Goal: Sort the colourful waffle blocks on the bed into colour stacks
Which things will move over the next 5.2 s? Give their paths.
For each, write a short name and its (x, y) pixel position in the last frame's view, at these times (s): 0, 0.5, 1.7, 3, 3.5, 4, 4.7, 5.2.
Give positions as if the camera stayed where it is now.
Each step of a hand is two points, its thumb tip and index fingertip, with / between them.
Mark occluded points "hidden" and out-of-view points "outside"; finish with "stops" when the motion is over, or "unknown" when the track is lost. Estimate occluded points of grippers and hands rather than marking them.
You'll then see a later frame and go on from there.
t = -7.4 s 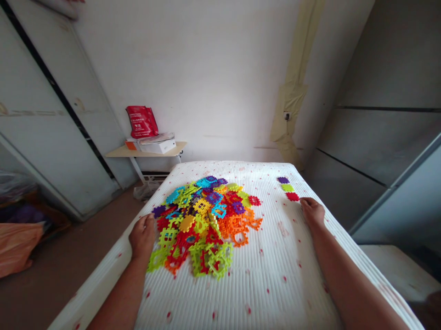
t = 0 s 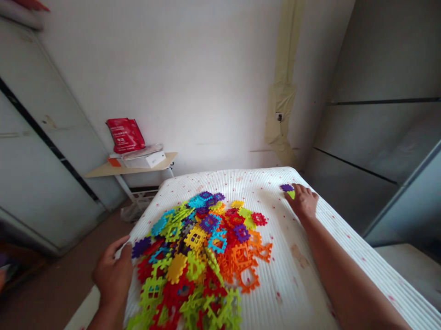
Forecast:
purple waffle block: (218, 196) (218, 196) (220, 191) (272, 189) stops
purple waffle block: (212, 202) (212, 202) (212, 202) (212, 202) (212, 202) (227, 194) (227, 197) (230, 191)
left hand: (130, 242)/(128, 237) (200, 204)/(203, 203) (215, 195)/(215, 195) (225, 193)/(224, 191) (212, 194)/(215, 194) (220, 200)/(223, 197) (218, 199)/(222, 199) (221, 195)/(223, 191)
right hand: (285, 194)/(289, 187) (259, 207)/(259, 211) (262, 206)/(258, 206) (271, 192)/(270, 193) (274, 190)/(270, 191) (266, 196)/(264, 197) (263, 194)/(267, 195) (261, 196)/(259, 192)

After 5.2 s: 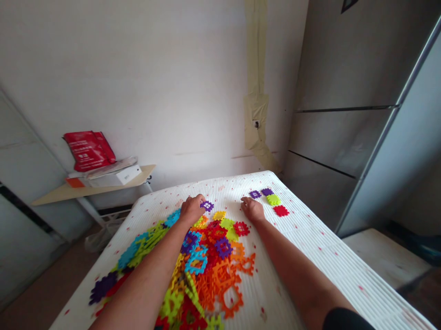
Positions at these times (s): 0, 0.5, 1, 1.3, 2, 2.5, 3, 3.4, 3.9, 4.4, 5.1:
purple waffle block: (207, 205) (221, 203) (252, 193) (255, 193) (254, 194) (256, 194) (256, 194) (256, 194) (256, 194) (256, 194) hidden
purple waffle block: hidden (186, 210) (186, 210) (187, 210) (188, 209) (195, 204) (212, 216) (222, 206) (228, 210) (231, 210) (255, 193)
left hand: (202, 209)/(204, 204) (214, 206)/(218, 199) (209, 209)/(210, 195) (206, 211)/(208, 200) (186, 213)/(188, 205) (191, 207)/(194, 205) (210, 214)/(210, 215) (216, 208)/(218, 207) (222, 207)/(224, 211) (224, 209)/(225, 212) (198, 213)/(203, 207)
right hand: (244, 204)/(241, 200) (224, 210)/(224, 203) (252, 198)/(255, 195) (255, 198)/(257, 196) (254, 197)/(257, 195) (248, 201)/(246, 201) (248, 205)/(245, 206) (239, 205)/(236, 207) (229, 211)/(230, 210) (231, 214)/(231, 210) (254, 197)/(256, 194)

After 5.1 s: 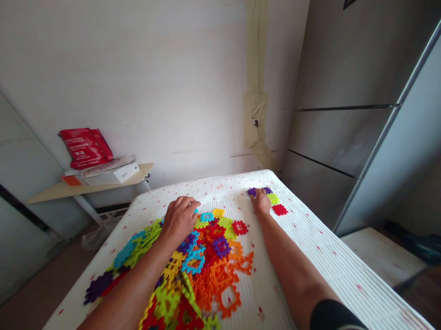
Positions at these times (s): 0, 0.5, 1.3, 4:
left hand: (195, 212)/(201, 206) (189, 211)/(194, 206) (141, 250)/(144, 241) (94, 282)/(95, 285)
right hand: (253, 195)/(255, 192) (252, 196)/(255, 193) (251, 195)/(255, 193) (268, 197)/(272, 193)

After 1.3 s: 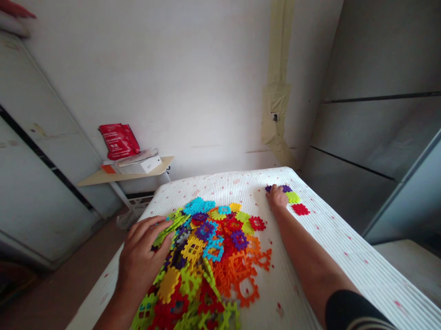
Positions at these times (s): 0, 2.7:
left hand: (169, 233)/(172, 225) (130, 256)/(130, 258)
right hand: (269, 192)/(273, 190) (288, 196)/(293, 192)

